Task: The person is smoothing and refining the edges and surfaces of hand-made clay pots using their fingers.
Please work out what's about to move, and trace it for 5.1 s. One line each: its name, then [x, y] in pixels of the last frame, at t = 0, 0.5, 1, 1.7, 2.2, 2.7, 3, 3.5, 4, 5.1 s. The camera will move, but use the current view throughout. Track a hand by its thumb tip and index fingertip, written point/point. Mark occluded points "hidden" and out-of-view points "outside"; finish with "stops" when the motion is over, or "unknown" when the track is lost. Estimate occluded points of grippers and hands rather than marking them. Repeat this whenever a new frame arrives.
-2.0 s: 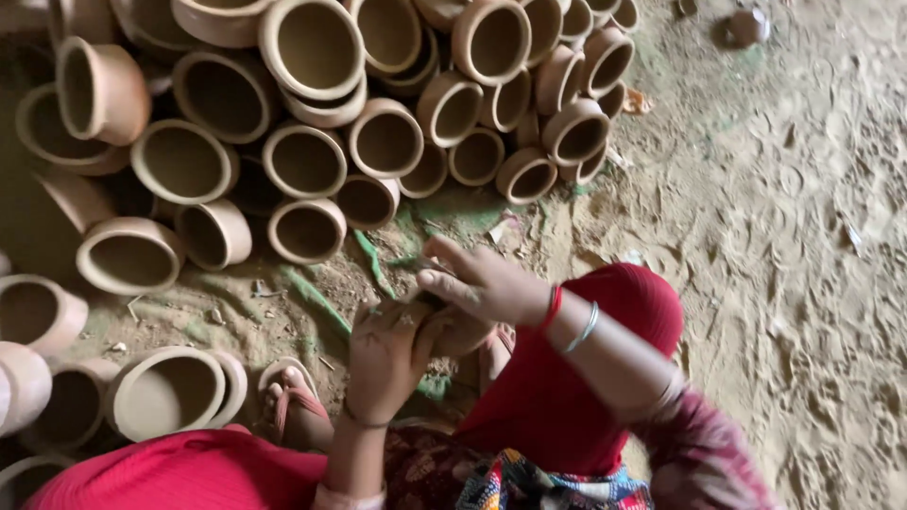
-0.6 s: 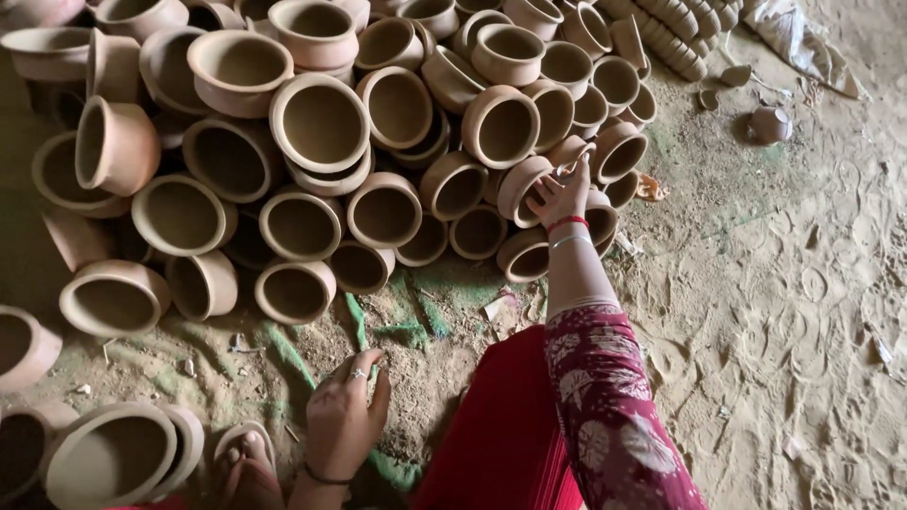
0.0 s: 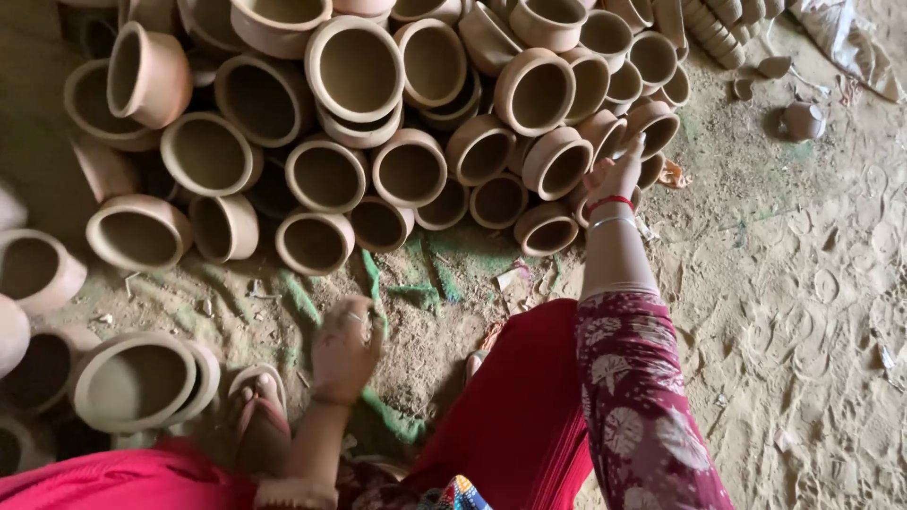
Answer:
wide round clay pot: [135, 382] [109, 396] [186, 369] [259, 446] [248, 463] [269, 460] [244, 455] [316, 420] [317, 419] [315, 432]
metal ring scraper: hidden hidden hidden [435, 309] [416, 353] [356, 386] [382, 369] [404, 353] [382, 349] [384, 349]
left hand: [375, 321]/[362, 300] [261, 293]/[235, 293] [246, 314]/[239, 317] [349, 354]/[339, 308] [324, 360]/[330, 322] [333, 366]/[309, 300] [335, 355]/[280, 296] [321, 377]/[345, 313] [335, 363]/[337, 340] [316, 375]/[326, 341]
right hand: [646, 133]/[627, 152] [620, 182]/[632, 150] [633, 108]/[626, 105] [451, 307]/[424, 287] [423, 351]/[420, 319] [341, 416]/[330, 375] [367, 372]/[352, 350] [396, 342]/[393, 320] [379, 360]/[357, 338] [368, 377]/[353, 338]

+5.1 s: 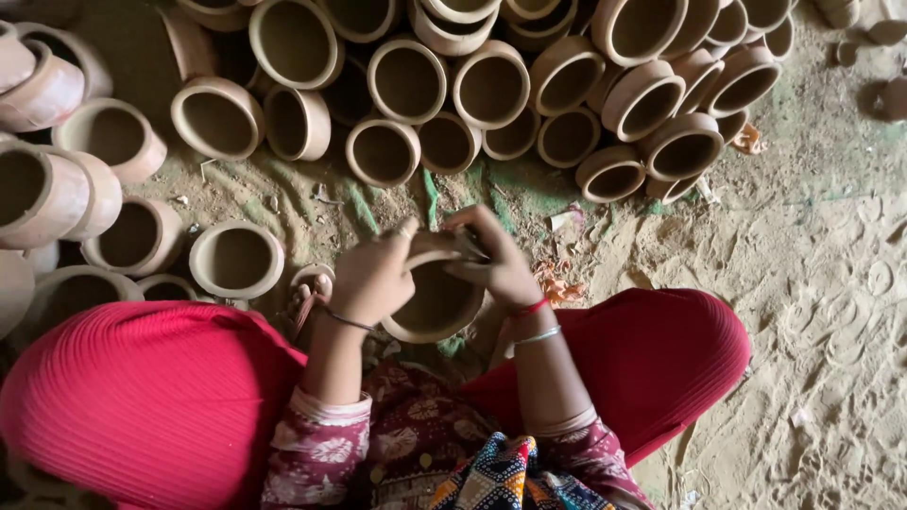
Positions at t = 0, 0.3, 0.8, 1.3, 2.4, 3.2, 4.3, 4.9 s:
wide round clay pot: [434, 289] [446, 265] [458, 244] [445, 274] [443, 245] [423, 215] [435, 247] [449, 255]
metal ring scraper: [472, 245] hidden hidden hidden [498, 253] [476, 270] [477, 275] [480, 263]
left hand: [399, 263]/[411, 234] [429, 214]/[406, 167] [428, 227]/[437, 249] [438, 237]/[427, 277] [444, 245]/[440, 259] [391, 219]/[400, 238] [380, 219]/[401, 213] [405, 225]/[419, 249]
right hand: [452, 270]/[445, 229] [464, 232]/[449, 207] [510, 216]/[480, 196] [486, 247]/[465, 218] [484, 251]/[518, 205] [457, 271]/[482, 230] [453, 288]/[474, 248] [443, 270]/[483, 216]

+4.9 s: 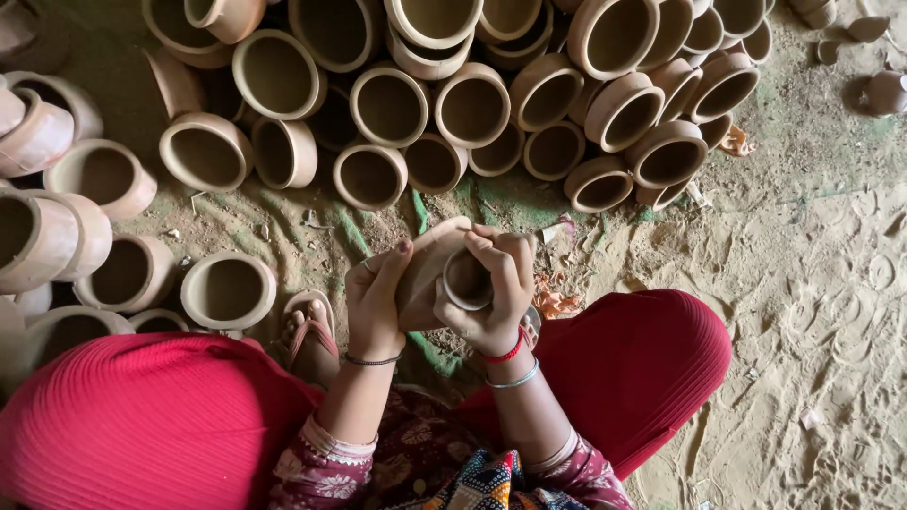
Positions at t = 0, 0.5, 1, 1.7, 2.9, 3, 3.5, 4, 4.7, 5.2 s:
wide round clay pot: [439, 272] [438, 270] [438, 272] [472, 269] [441, 276] [441, 275] [439, 274] [435, 277] [413, 264] [450, 271]
metal ring scraper: [469, 279] [476, 281] [476, 298] [524, 264] [471, 304] [488, 298] [458, 287] [460, 312] [447, 302] [449, 284]
left hand: [396, 244]/[411, 267] [397, 246]/[412, 270] [390, 246]/[409, 263] [462, 266]/[455, 283] [418, 250]/[413, 287] [417, 249]/[412, 286] [437, 256]/[437, 280] [425, 251]/[423, 289] [383, 229]/[404, 246] [411, 241]/[424, 276]
right hand: [434, 288]/[469, 233] [446, 287]/[475, 240] [452, 311]/[466, 264] [544, 246]/[538, 209] [450, 321]/[456, 271] [458, 325]/[458, 278] [421, 304]/[455, 244] [444, 331]/[452, 293] [426, 319]/[444, 274] [432, 286]/[452, 249]

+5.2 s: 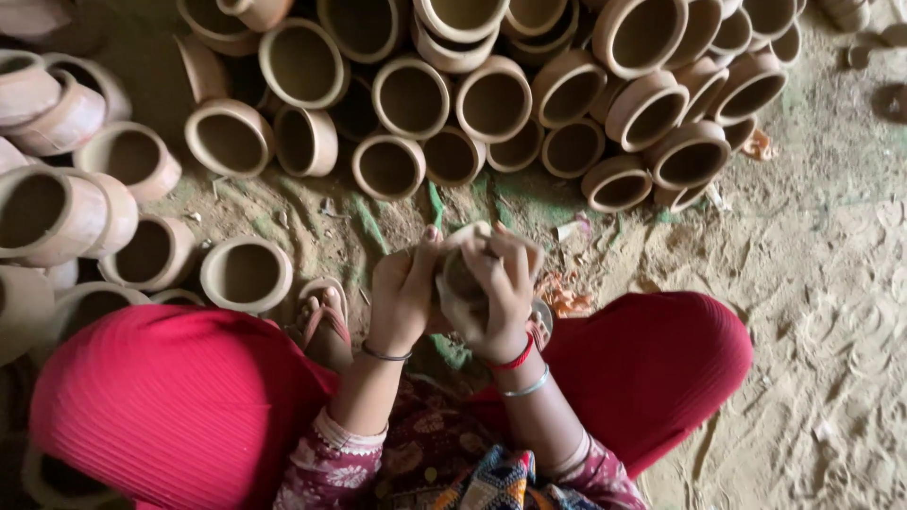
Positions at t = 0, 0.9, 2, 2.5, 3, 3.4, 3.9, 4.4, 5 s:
wide round clay pot: [465, 269] [456, 266] [456, 254] [426, 238] [446, 263] [441, 250] [449, 266] [484, 275] [452, 260]
metal ring scraper: [463, 282] [524, 265] hidden [527, 235] [512, 265] [533, 266] [509, 277] [518, 277] [529, 277]
left hand: [427, 238]/[438, 274] [441, 316]/[458, 251] [477, 318]/[481, 298] [423, 290]/[427, 214] [456, 326]/[464, 316] [457, 324]/[466, 272] [456, 335]/[471, 304] [477, 332]/[488, 312] [440, 302]/[465, 251]
right hand: [446, 284]/[468, 247] [531, 285]/[504, 234] [505, 241]/[484, 208] [518, 253]/[523, 197] [506, 270]/[499, 222] [552, 274]/[537, 217] [496, 284]/[495, 247] [512, 228]/[474, 210] [517, 285]/[509, 250]

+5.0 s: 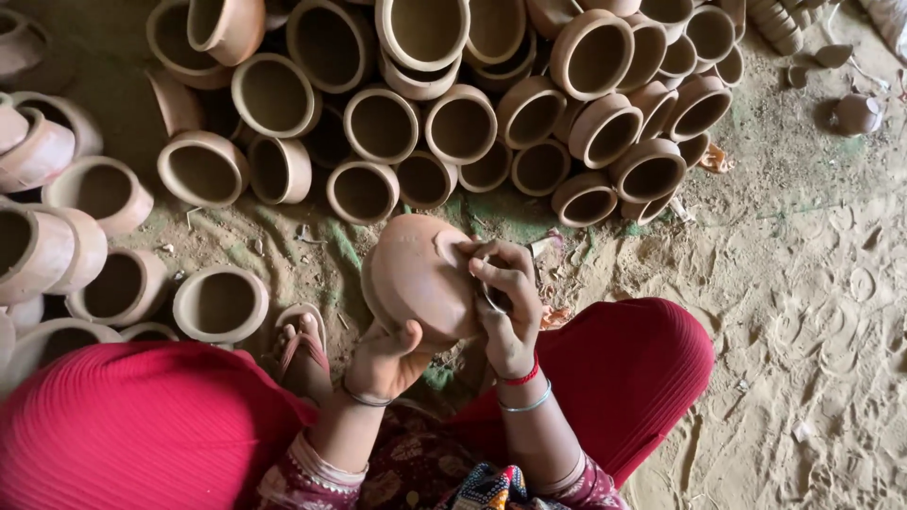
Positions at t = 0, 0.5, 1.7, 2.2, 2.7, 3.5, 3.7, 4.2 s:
wide round clay pot: [421, 280] [427, 282] [409, 289] [415, 286] [411, 288] [426, 281] [403, 258] [404, 270]
metal ring scraper: [496, 293] [469, 266] [475, 319] [500, 263] [477, 303] [469, 285] [467, 281] [429, 312]
left hand: [411, 323]/[436, 270] [452, 337]/[463, 321] [426, 352]/[436, 280] [422, 362]/[435, 326] [428, 362]/[444, 298] [398, 289]/[413, 279] [345, 257]/[369, 235] [352, 265]/[377, 246]
right hand: [485, 302]/[476, 268] [474, 284]/[461, 247] [454, 321]/[446, 285] [491, 275]/[484, 229] [470, 317]/[462, 282] [485, 243]/[471, 222] [463, 276]/[469, 243] [414, 309]/[433, 271]

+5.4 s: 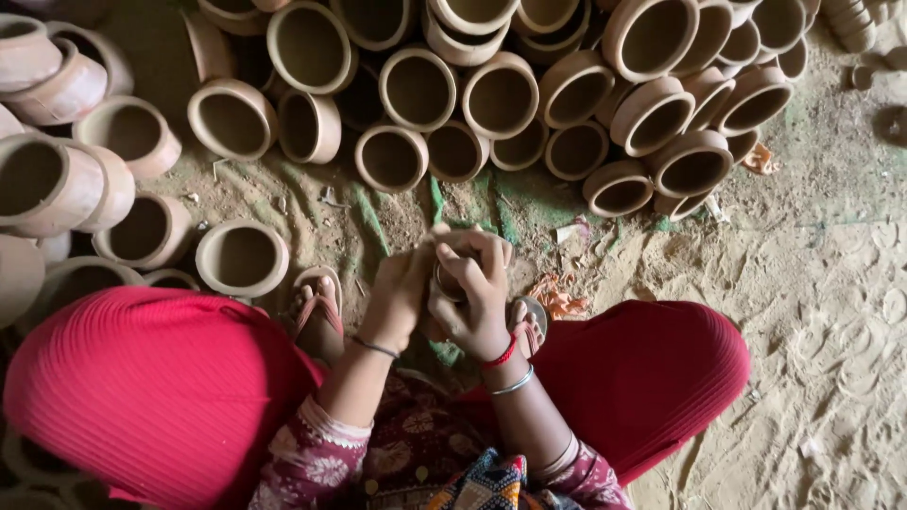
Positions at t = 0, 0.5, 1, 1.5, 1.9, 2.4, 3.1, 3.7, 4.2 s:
wide round clay pot: [456, 269] [457, 243] [436, 233] [431, 235] [449, 244] [453, 234] [418, 231] [471, 249] [473, 255]
metal ring scraper: [453, 276] [449, 277] [445, 278] [512, 225] hidden hidden [446, 260] [481, 228] [506, 205]
left hand: [424, 243]/[451, 256] [444, 247]/[440, 270] [383, 219]/[410, 214] [386, 222]/[410, 240] [384, 222]/[411, 210] [394, 235]/[421, 214] [409, 235]/[423, 244] [493, 294]/[482, 264] [504, 293]/[484, 288]
right hand: [435, 291]/[443, 253] [501, 203]/[468, 185] [435, 274]/[459, 230] [511, 225]/[501, 200] [539, 216]/[511, 197] [531, 215]/[503, 203] [436, 277]/[429, 236] [510, 209]/[494, 187] [532, 205]/[508, 179]

